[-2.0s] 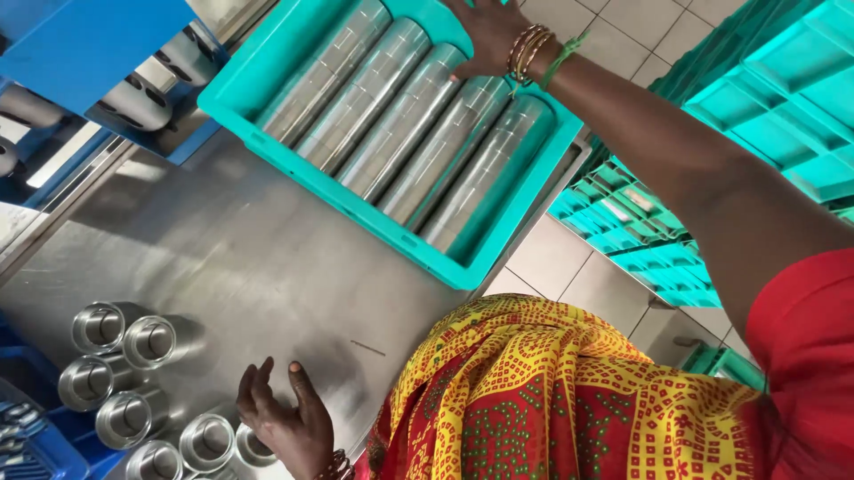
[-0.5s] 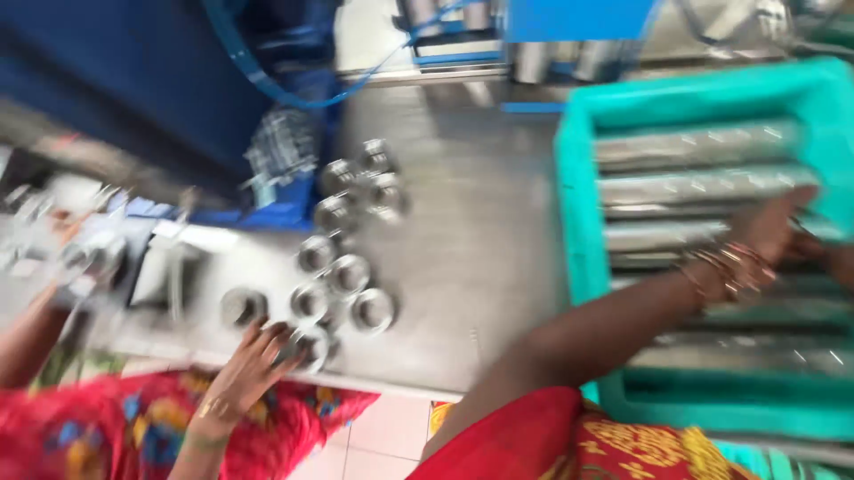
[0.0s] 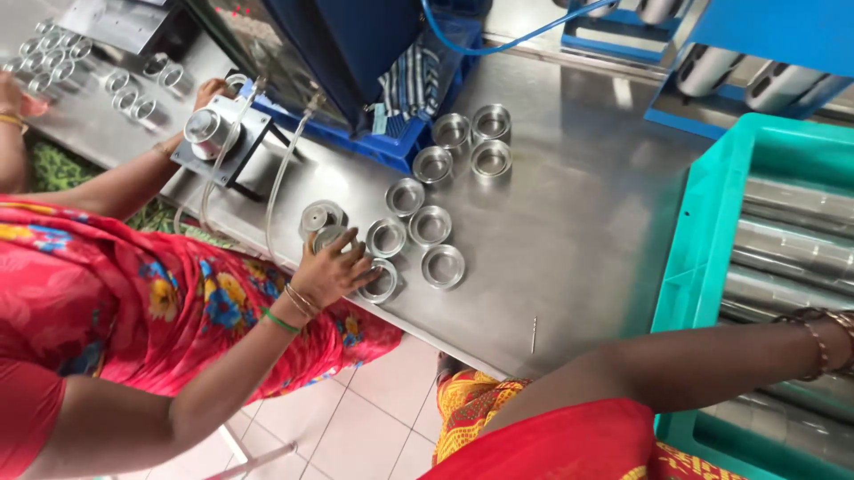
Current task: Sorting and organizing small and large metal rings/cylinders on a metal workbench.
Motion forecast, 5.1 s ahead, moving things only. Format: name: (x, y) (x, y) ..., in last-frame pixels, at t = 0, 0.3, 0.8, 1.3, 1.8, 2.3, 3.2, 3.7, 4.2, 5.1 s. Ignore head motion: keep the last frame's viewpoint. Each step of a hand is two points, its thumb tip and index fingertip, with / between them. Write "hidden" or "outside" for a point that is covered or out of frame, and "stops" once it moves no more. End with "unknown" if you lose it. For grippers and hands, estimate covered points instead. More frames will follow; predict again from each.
steel ring with holed rim: hidden hidden (699, 209) (635, 161) (692, 177) (687, 166) (799, 116) stops
steel ring with holed rim: hidden hidden hidden hidden (708, 267) (714, 226) (794, 186) (794, 186) (754, 153) (830, 129)
steel ring with holed rim: hidden hidden hidden outside (741, 258) (750, 194) outside stops
steel ring with holed rim: hidden hidden hidden hidden hidden hidden outside (672, 247) (701, 225) (761, 179)
steel ring with holed rim: hidden hidden hidden hidden hidden hidden outside (740, 260) (752, 202) outside
left hand: (348, 268)/(355, 257) (341, 228)/(356, 225) (699, 230)/(708, 192) (633, 206)/(656, 162) (692, 297)/(695, 231) (697, 249)/(720, 177) (800, 355)/(815, 276) (669, 282)/(675, 222) (706, 235)/(710, 156) (746, 308)/(741, 243)

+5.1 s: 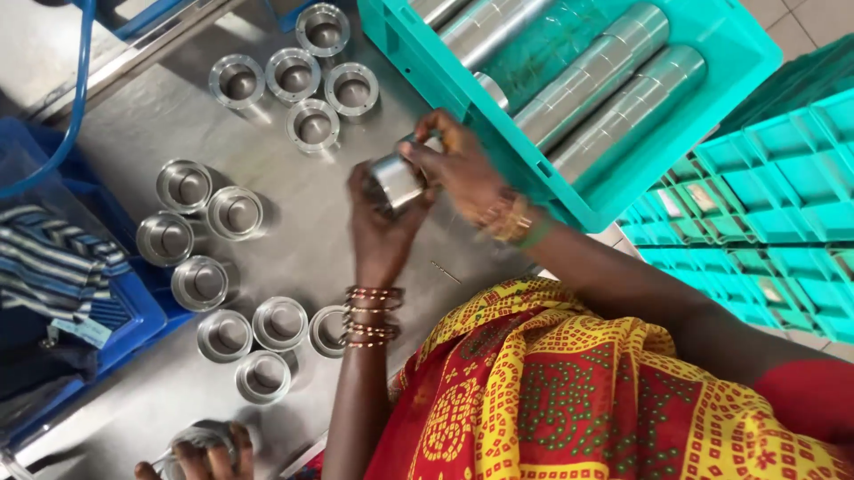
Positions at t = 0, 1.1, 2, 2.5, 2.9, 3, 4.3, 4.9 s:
steel ring with holed rim: (312, 125) (300, 117) (226, 121) stops
steel ring with holed rim: (398, 179) (331, 126) stops
steel ring with holed rim: hidden (505, 97) (256, 170) stops
steel ring with holed rim: hidden (535, 78) (328, 195) stops
steel ring with holed rim: hidden hidden hidden hidden hidden hidden (406, 111) (310, 249)
steel ring with holed rim: hidden hidden hidden hidden hidden hidden (591, 107) (409, 202)
steel ring with holed rim: hidden hidden hidden hidden hidden hidden (560, 136) (395, 223)
left hand: (428, 200)/(374, 161) (386, 164)/(306, 116) (462, 195)/(409, 134) (462, 147)/(462, 98) (475, 169)/(462, 147) (471, 162)/(465, 157) (422, 138)/(422, 116) (280, 231)/(297, 239)
right hand: (403, 147)/(418, 142) (487, 95)/(510, 56) (559, 155)/(539, 78) (468, 111)/(462, 76) (488, 157)/(457, 96) (486, 156)/(449, 105) (571, 130)/(554, 87) (392, 176)/(388, 170)

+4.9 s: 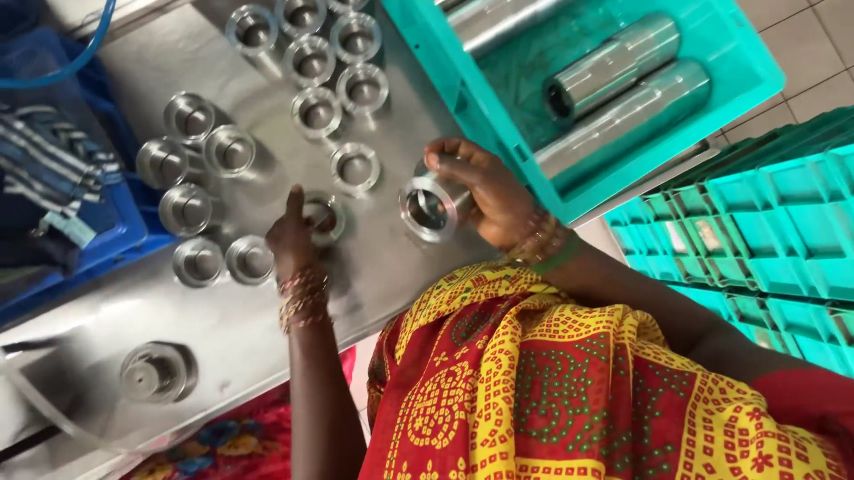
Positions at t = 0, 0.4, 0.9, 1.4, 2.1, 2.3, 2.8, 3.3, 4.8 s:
steel ring with holed rim: (320, 217) (314, 161) (310, 154) stops
steel ring with holed rim: (447, 191) (446, 170) (445, 149) (433, 130) (399, 128) stops
steel ring with holed rim: (430, 209) (437, 150) (443, 183) (372, 215) (358, 195) stops
thin metal pin: (466, 273) (466, 273) (466, 273) (466, 273) (404, 213) (382, 216) (376, 239) (358, 201) (342, 179)
plain steel ring: (250, 259) (250, 259) (250, 259) (250, 259) (227, 245) (199, 271) stops
left hand: (295, 193)/(308, 204) (334, 147)/(284, 144) (461, 208)/(422, 157) (396, 233)/(352, 190) (318, 246)/(266, 223) (353, 244)/(312, 217) (378, 236)/(376, 241) (333, 240)/(333, 246) (358, 245)/(343, 236)
right hand: (436, 161)/(431, 154) (451, 109)/(444, 117) (456, 132)/(451, 126) (433, 147)/(442, 128) (420, 219)/(422, 213) (402, 211)/(400, 212) (393, 235)/(388, 230) (373, 195)/(377, 193) (353, 173)/(360, 173)

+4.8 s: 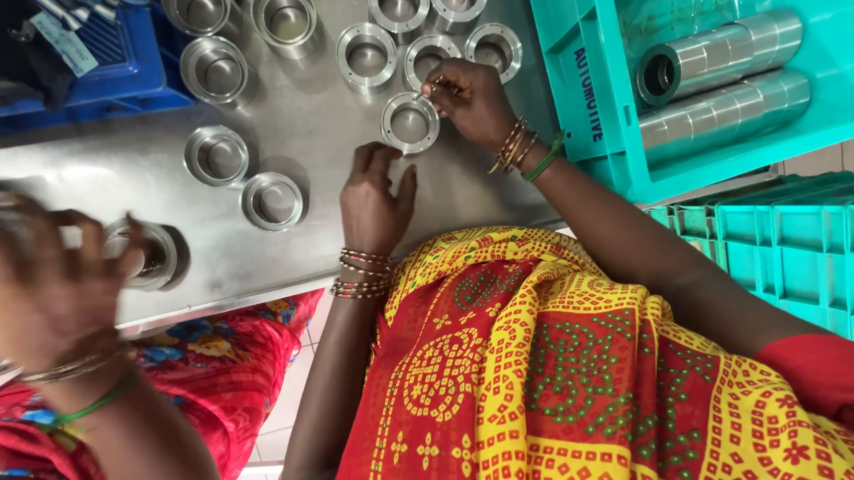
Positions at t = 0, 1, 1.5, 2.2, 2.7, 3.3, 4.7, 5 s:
steel ring with holed rim: (431, 61) (431, 61) (431, 61) (431, 61) (431, 61) (451, 73) (356, 220) (356, 220)
steel ring with holed rim: (366, 55) (366, 55) (366, 55) (366, 55) (366, 55) (366, 55) (366, 55) (369, 81)
steel ring with holed rim: (410, 123) (355, 163) (351, 194) (285, 188) (277, 200) stops
thin metal pin: (430, 88) (432, 79) (429, 75) (429, 67) (464, 88) (472, 46) (360, 52) (366, 47)
plain steel ring: (272, 201) (272, 201) (272, 201) (231, 229) (225, 245) stops
left hand: (411, 170)/(398, 156) (385, 163)/(332, 154) (384, 205)/(330, 170) (324, 186)/(273, 149) (392, 151)/(368, 129) (469, 129)/(460, 88) (355, 149)/(338, 135) (410, 135)/(378, 92)
right hand: (424, 91)/(430, 94) (435, 69)/(440, 78) (427, 70)/(433, 77) (433, 62)/(438, 61) (461, 88)/(467, 85) (472, 45)/(482, 46) (358, 65)/(359, 61) (366, 46)/(370, 41)

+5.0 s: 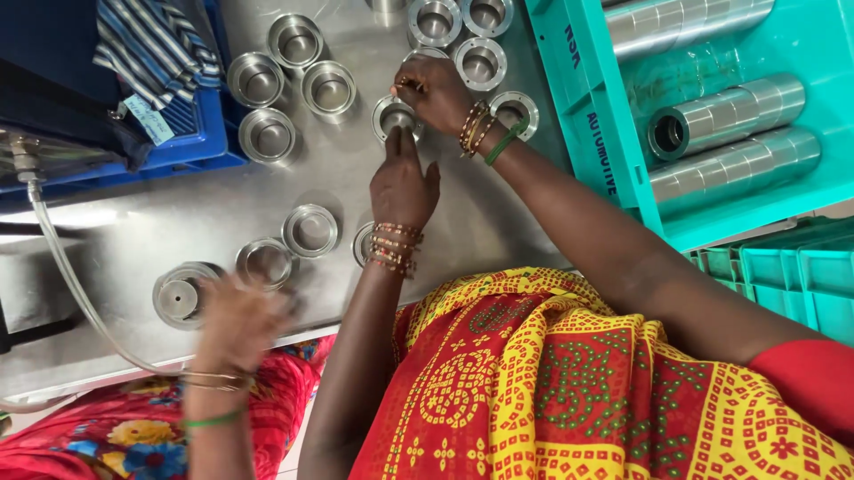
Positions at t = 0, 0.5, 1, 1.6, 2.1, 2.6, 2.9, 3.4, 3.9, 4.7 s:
steel ring with holed rim: (479, 64) (479, 64) (479, 64) (479, 64) hidden hidden hidden (479, 51) (470, 110) (454, 165)
steel ring with holed rim: (426, 60) (426, 60) (426, 60) (426, 60) (417, 80) (425, 76) (432, 100) (414, 155) (364, 182) (364, 176)
steel ring with holed rim: (396, 120) (407, 157) (362, 181) (335, 202) (319, 205) stops
steel ring with holed rim: (310, 231) (310, 231) (310, 231) (285, 246) (288, 258) (288, 258) (288, 258) (288, 258) (288, 258) hidden
thin metal pin: (396, 91) (446, 63) (434, 76) (424, 60) (439, 59) hidden hidden hidden (458, 143) (439, 149)
left hand: (433, 166)/(405, 129) (401, 144)/(400, 157) (343, 188)/(331, 169) (326, 202)/(308, 188) (424, 123)/(416, 100) (442, 104)/(438, 83) (450, 113)/(445, 98) (398, 164)/(369, 145) (349, 188)/(318, 157) (399, 185)/(379, 165)
right hand: (395, 90)/(399, 86) (436, 62)/(448, 65) (433, 76)/(437, 70) (421, 57)/(429, 54) (435, 55)/(444, 54) (450, 47)/(458, 52) (448, 56)/(456, 64) (478, 68)/(482, 67) (461, 142)/(462, 144) (444, 148)/(447, 145)

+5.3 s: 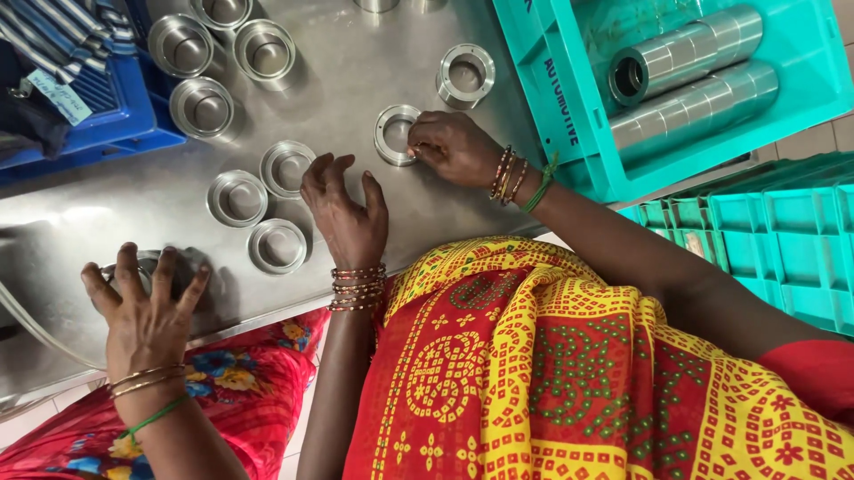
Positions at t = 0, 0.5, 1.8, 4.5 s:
steel ring with holed rim: (399, 135) (404, 136) (340, 204) hidden
steel ring with holed rim: (464, 73) (464, 73) (433, 124) (369, 184)
thin metal pin: (411, 152) (430, 111) (428, 125) hidden
left hand: (367, 176)/(349, 159) (412, 175)/(399, 155) (328, 212)/(315, 174) (385, 172)/(356, 161)
right hand: (413, 151)/(414, 147) (426, 107)/(429, 112) (433, 128)/(432, 121) (450, 55)/(439, 40)

